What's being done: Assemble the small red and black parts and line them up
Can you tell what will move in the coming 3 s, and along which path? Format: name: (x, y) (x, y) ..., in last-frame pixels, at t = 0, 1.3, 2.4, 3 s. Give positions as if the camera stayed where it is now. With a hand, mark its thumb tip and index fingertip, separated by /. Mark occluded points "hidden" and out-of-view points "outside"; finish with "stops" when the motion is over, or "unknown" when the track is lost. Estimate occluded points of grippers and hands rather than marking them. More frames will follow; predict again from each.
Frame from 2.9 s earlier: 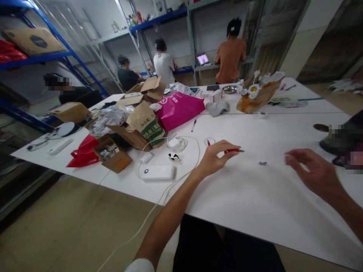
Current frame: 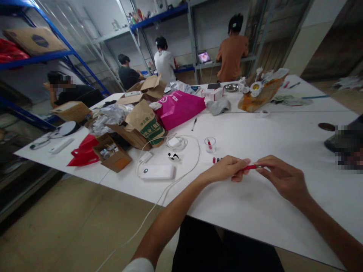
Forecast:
red plastic sleeve: (250, 167) (228, 143) (227, 161) (226, 161)
small metal tip: (258, 165) (279, 151) (257, 162) (258, 162)
left hand: (255, 160)/(245, 177) (227, 136)/(231, 141) (231, 164)/(229, 162) (227, 166)/(227, 163)
right hand: (257, 171)/(256, 167) (283, 153)/(285, 150) (257, 164)/(258, 163) (258, 164)/(259, 162)

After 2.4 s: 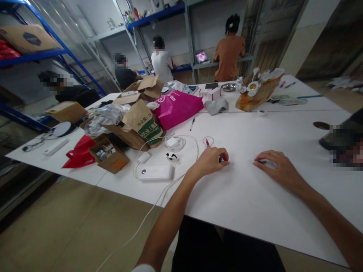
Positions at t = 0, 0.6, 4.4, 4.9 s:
left hand: (229, 164)/(227, 162) (225, 166)/(226, 163) (207, 142)/(208, 143) (208, 141)/(206, 140)

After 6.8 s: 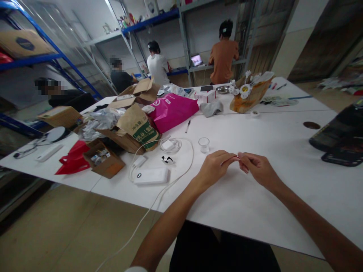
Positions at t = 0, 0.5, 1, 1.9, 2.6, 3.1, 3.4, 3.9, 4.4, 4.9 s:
left hand: (238, 161)/(239, 159) (234, 157)/(236, 164) (236, 156)/(235, 154) (232, 151)/(228, 165) (235, 154)/(235, 160) (235, 153)/(232, 162) (235, 153)/(231, 163) (235, 152)/(230, 166) (234, 152)/(231, 166) (240, 159)/(236, 162)
right hand: (238, 155)/(244, 169) (238, 159)/(239, 170) (243, 152)/(243, 166) (239, 159)/(237, 156) (239, 159)/(236, 156) (239, 160)/(237, 156) stops

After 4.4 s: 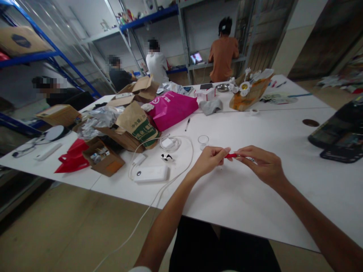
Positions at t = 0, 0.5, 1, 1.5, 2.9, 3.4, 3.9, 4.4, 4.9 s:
red plastic sleeve: (231, 156) (232, 154) (224, 140) (219, 138) (227, 158) (223, 159) stops
small metal tip: (238, 156) (239, 154) (245, 146) (248, 142) (245, 158) (246, 159) (248, 161) stops
left hand: (233, 149)/(230, 163) (238, 156)/(235, 159) (223, 141)/(227, 142) (223, 140)/(222, 139) (230, 161)/(229, 158) (227, 161)/(227, 158) (224, 164)/(227, 158) (200, 146)/(199, 147) (201, 163)/(202, 161)
right hand: (237, 159)/(235, 155) (238, 156)/(237, 155) (244, 149)/(246, 146) (247, 146)/(249, 144) (247, 160)/(246, 160) (248, 160)/(248, 161) (248, 163)/(249, 161) (239, 148)/(239, 148) (209, 156)/(214, 154)

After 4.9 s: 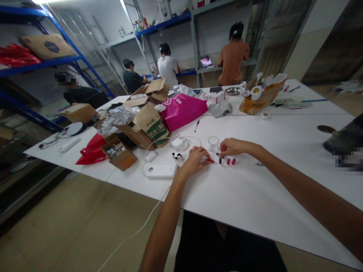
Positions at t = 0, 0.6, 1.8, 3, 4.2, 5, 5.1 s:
black plastic sleeve: (219, 154) (227, 139) (224, 157) (223, 168) hidden (224, 165) (225, 165)
left hand: (210, 163)/(211, 160) (208, 158)/(210, 158) (212, 161)/(214, 159) (224, 165)/(221, 165) (221, 177)/(220, 175) (220, 161)/(221, 158) (222, 162)/(222, 159)
right hand: (219, 157)/(223, 155) (228, 143)/(225, 140) (225, 160)/(223, 156) (226, 163)/(223, 164) (223, 173)/(217, 162) (223, 175)/(219, 161) (225, 176)/(221, 159)

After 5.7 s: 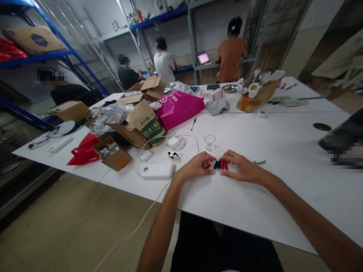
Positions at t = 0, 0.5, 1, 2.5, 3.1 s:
left hand: (214, 173)/(216, 162) (209, 180)/(215, 162) (213, 176)/(213, 157) unknown
right hand: (222, 173)/(220, 165) (218, 175)/(214, 163) (217, 175)/(213, 163) unknown

